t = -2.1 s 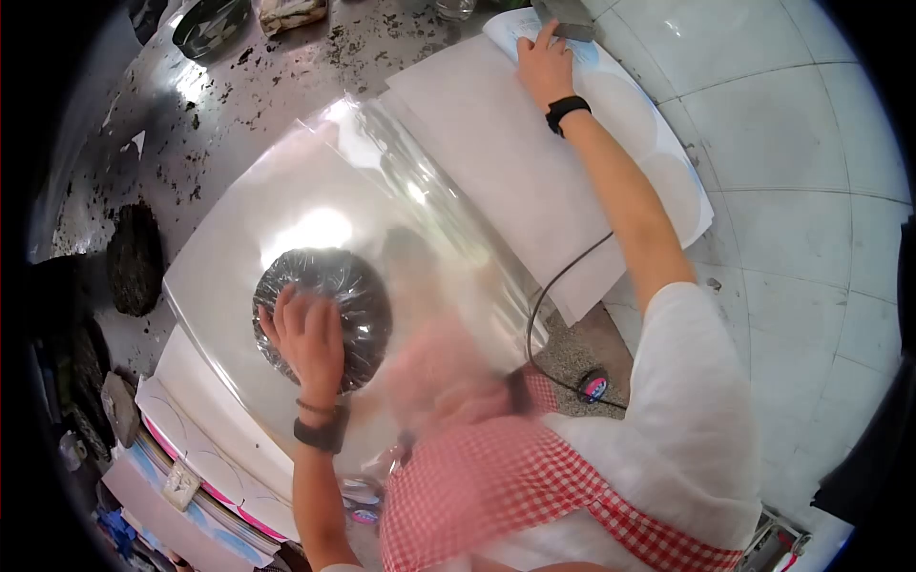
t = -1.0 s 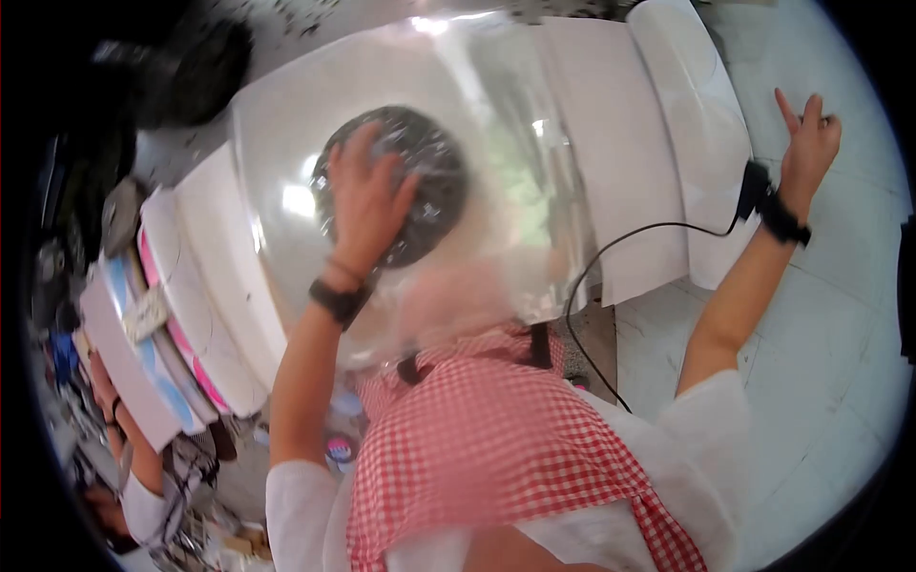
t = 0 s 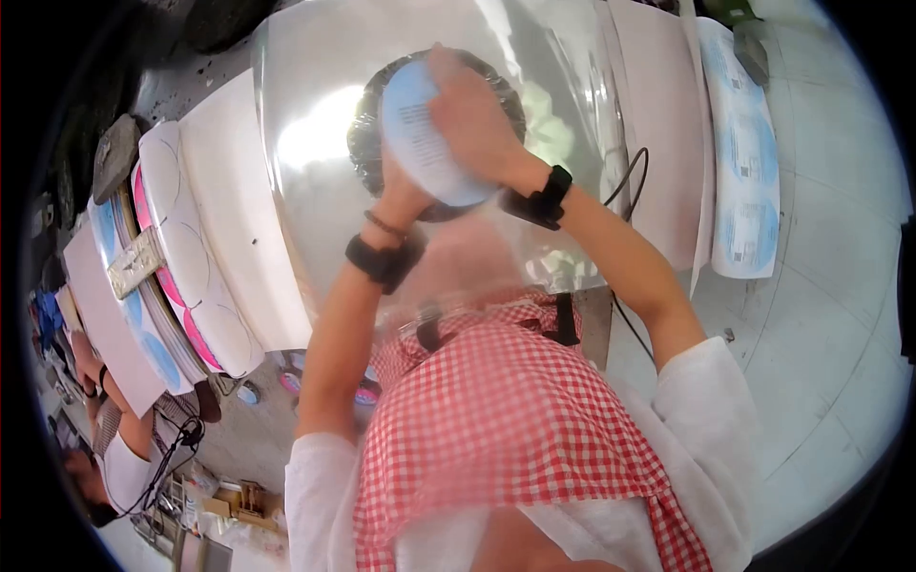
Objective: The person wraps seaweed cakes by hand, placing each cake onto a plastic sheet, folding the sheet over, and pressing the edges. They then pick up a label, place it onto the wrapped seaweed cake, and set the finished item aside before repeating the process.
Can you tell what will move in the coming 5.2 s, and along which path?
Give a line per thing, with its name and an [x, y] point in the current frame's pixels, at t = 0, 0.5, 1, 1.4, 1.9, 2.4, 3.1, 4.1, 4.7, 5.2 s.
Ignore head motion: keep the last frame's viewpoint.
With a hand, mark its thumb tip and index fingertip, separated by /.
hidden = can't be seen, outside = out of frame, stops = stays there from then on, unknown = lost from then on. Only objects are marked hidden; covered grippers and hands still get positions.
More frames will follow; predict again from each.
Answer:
round dark seaweed cake: [437, 136] [437, 136] [428, 130] [434, 149] [437, 142] [437, 142] [437, 142] [452, 132] [441, 125] [410, 149]
round pink and blue label: hidden hidden hidden hidden [207, 352] [207, 352] [203, 346] [394, 142] [439, 120] [406, 157]
white label backing sheet: [186, 255] [186, 255] [186, 255] [184, 256] [251, 229] stops
left hand: [453, 142]/[444, 100] [305, 143]/[311, 101] [398, 164]/[346, 123] [186, 288]/[171, 300] [267, 307]/[250, 297] [242, 334]/[225, 336] [228, 334]/[222, 334] [397, 194]/[413, 157] [476, 155]/[485, 97] [352, 159]/[334, 134]
right hand: [427, 104]/[431, 59] [385, 138]/[384, 90] [507, 139]/[524, 103] [471, 232]/[432, 212] [448, 188]/[427, 139] [445, 187]/[424, 137] [445, 184]/[424, 137] [509, 142]/[523, 94] [508, 137]/[517, 93] [468, 147]/[488, 93]

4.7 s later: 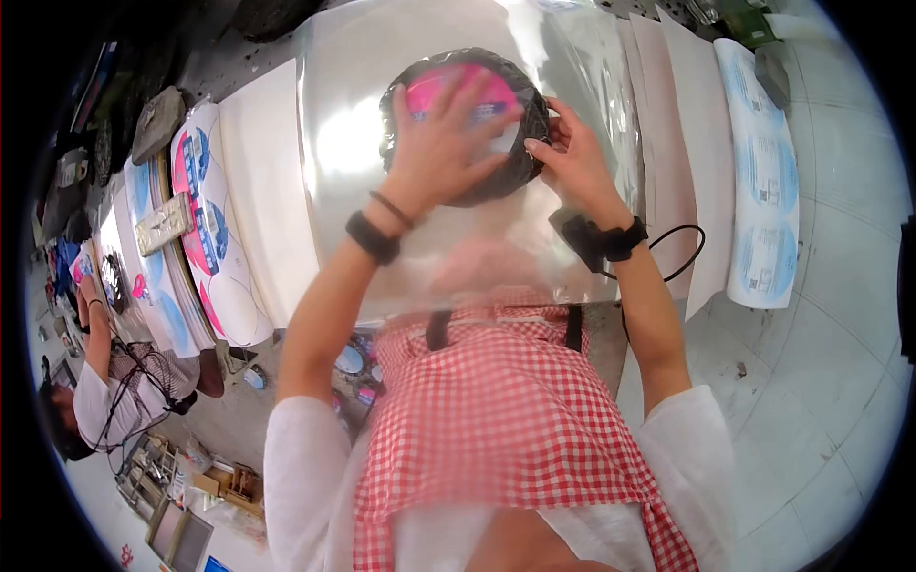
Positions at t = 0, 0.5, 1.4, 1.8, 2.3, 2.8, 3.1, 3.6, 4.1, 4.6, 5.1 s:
round dark seaweed cake: [465, 126] [434, 145] hidden hidden hidden hidden hidden hidden hidden hidden hidden
round dark seaweed cake: [272, 14] [278, 4] outside [293, 6] [466, 142] [478, 144] [499, 149] [480, 145] [466, 157] [466, 157] [464, 128]
round pink and blue label: [461, 117] [428, 150] hidden hidden hidden hidden hidden hidden hidden hidden hidden
clear plastic sheet: hidden hidden [471, 146] [471, 146] [471, 146] [471, 146] [471, 146] [471, 146] [458, 153] [474, 143] [469, 124]
left hand: [495, 156]/[506, 101] [379, 147]/[365, 124] [295, 350]/[305, 299] [285, 206]/[302, 172] [424, 167]/[392, 141] [439, 266]/[430, 219] [436, 261]/[439, 215] [396, 298]/[387, 284] [385, 288]/[385, 279] [450, 212]/[421, 195] [465, 172]/[436, 134]
right hand: [527, 141]/[539, 101] [487, 146]/[510, 98] [280, 16]/outside [310, 30]/[282, 19] [604, 359]/[588, 330] [484, 229]/[479, 181] [578, 193]/[609, 155] [483, 220]/[472, 174] [474, 212]/[460, 171] [494, 210]/[500, 203] [485, 186]/[507, 146]

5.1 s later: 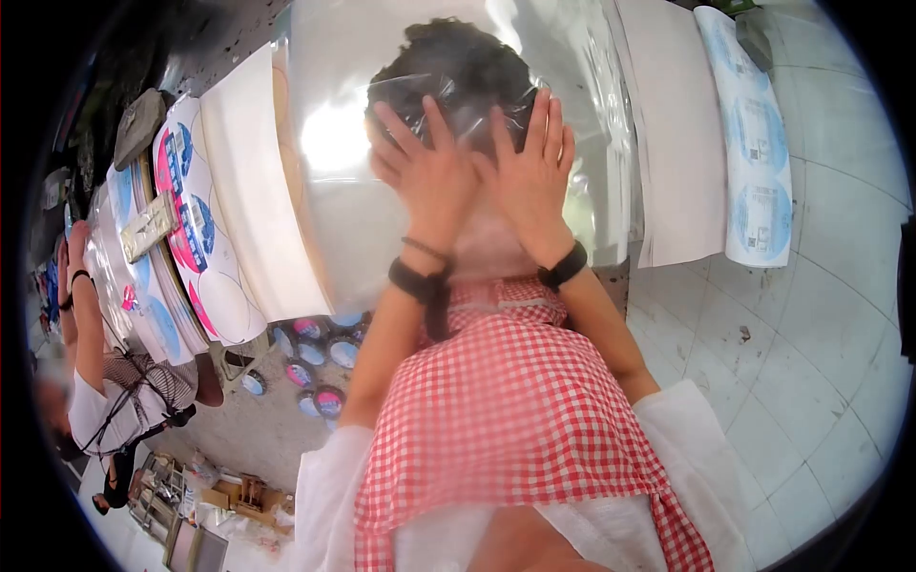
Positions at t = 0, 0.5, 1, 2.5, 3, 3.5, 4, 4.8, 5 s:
left hand: [457, 138]/[426, 101] [451, 128]/[452, 101] [445, 120]/[438, 95] [450, 86]/[459, 50] [474, 93]/[478, 71] [466, 85]/[478, 70] [463, 84]/[473, 68] [463, 82]/[474, 57] [461, 82]/[461, 51]
right hand: [478, 152]/[499, 109] [480, 133]/[487, 98] [463, 128]/[467, 99] [450, 108]/[451, 56] [475, 23]/[487, 37] [428, 39]/[437, 25] [741, 223]/[745, 223] [821, 270]/[822, 274] [738, 221]/[756, 219]

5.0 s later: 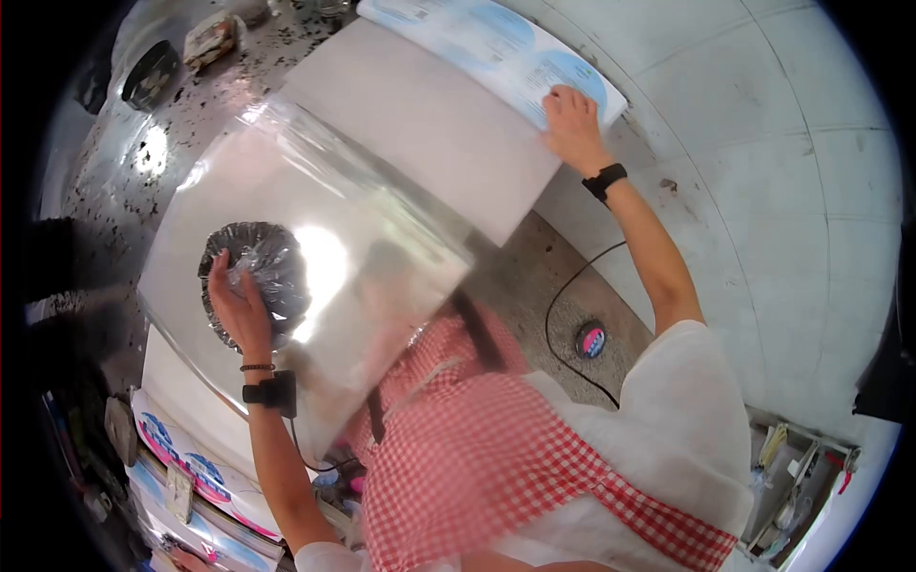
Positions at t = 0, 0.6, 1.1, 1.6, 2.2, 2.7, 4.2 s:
round dark seaweed cake: [255, 287] [255, 287] [255, 287] [255, 287] [251, 292] [231, 282] [250, 277]
round light blue label: [570, 86] [308, 147] [248, 287] [250, 289] [252, 288] hidden hidden
clear plastic sheet: [255, 287] [255, 287] [255, 287] [255, 287] [251, 292] [231, 282] [250, 277]
left hand: [243, 271]/[225, 253] [246, 271]/[219, 253] [269, 287]/[253, 269] [200, 320]/[193, 291] [232, 329]/[212, 312] [205, 455]/[202, 460] unknown
right hand: [540, 123]/[550, 104] [326, 193]/[309, 164] [282, 286]/[247, 289] [223, 296]/[206, 269] [292, 353]/[260, 349] [267, 304]/[219, 315] [261, 257]/[267, 198]

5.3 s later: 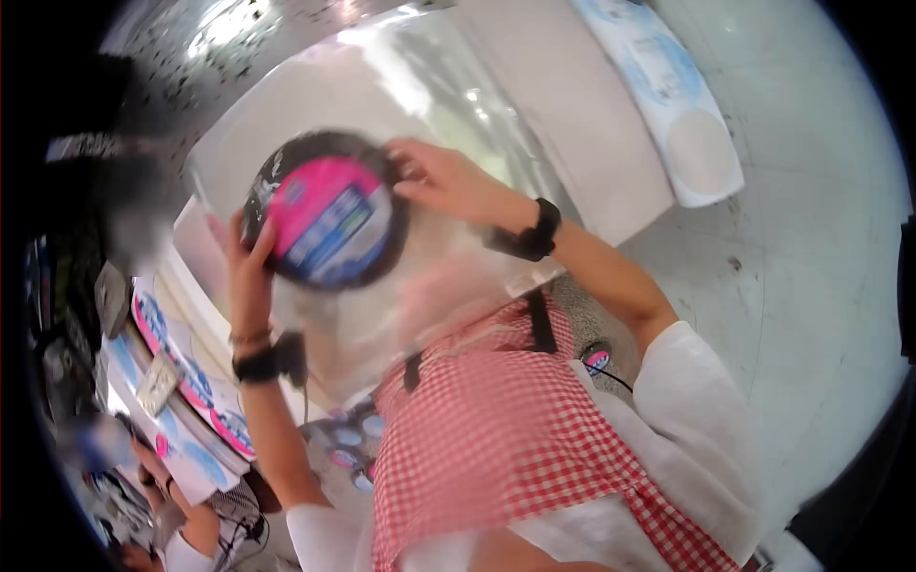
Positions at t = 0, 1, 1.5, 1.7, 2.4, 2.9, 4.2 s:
round dark seaweed cake: hidden hidden hidden hidden [171, 74] [248, 33] [381, 211]
left hand: [265, 223]/[255, 202] [345, 446]/[329, 403] [184, 412]/[171, 364] [120, 224]/[100, 227] [205, 102]/[189, 89] [222, 54]/[218, 63] [371, 327]/[355, 291]
right hand: [408, 190]/[396, 153] [628, 244]/[633, 237] [405, 185]/[374, 157] [307, 189]/[280, 177] [284, 143]/[267, 129] outside [419, 276]/[379, 233]

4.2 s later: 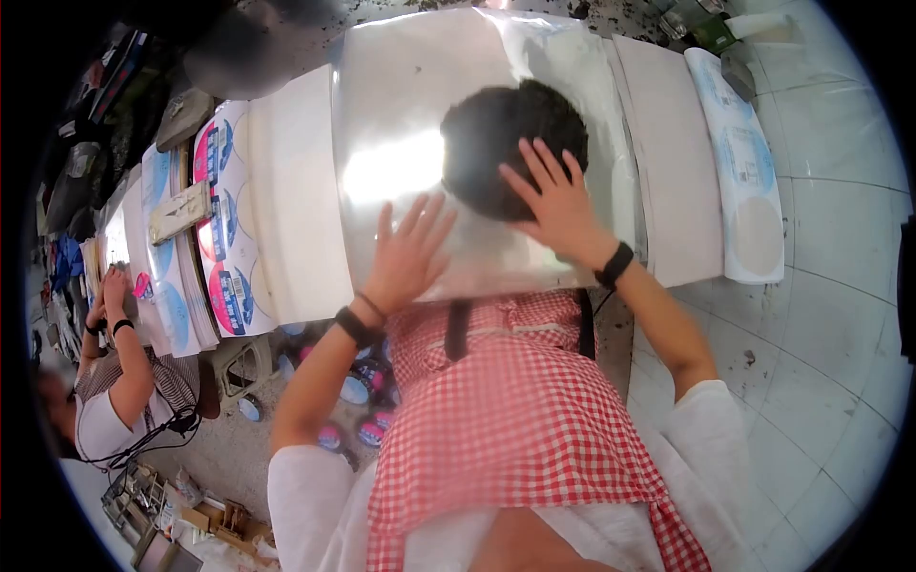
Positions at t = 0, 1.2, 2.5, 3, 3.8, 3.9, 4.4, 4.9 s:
round dark seaweed cake: [514, 152] [476, 131] [470, 126] [473, 124] [465, 130] stops
clear plastic sheet: [479, 154] [473, 146] [469, 136] stops
left hand: [446, 249]/[450, 208] [505, 166]/[461, 130] [473, 146]/[453, 119] [488, 125]/[465, 72] [463, 114]/[482, 89] [477, 118]/[490, 94] [480, 114]/[488, 95] [476, 119]/[494, 100]
right hand: [513, 223]/[505, 166] [496, 149]/[508, 127] [475, 145]/[488, 117] [474, 138]/[472, 109] [488, 144]/[501, 95] [480, 136]/[497, 93] [722, 166]/[738, 166] [728, 162]/[733, 159]

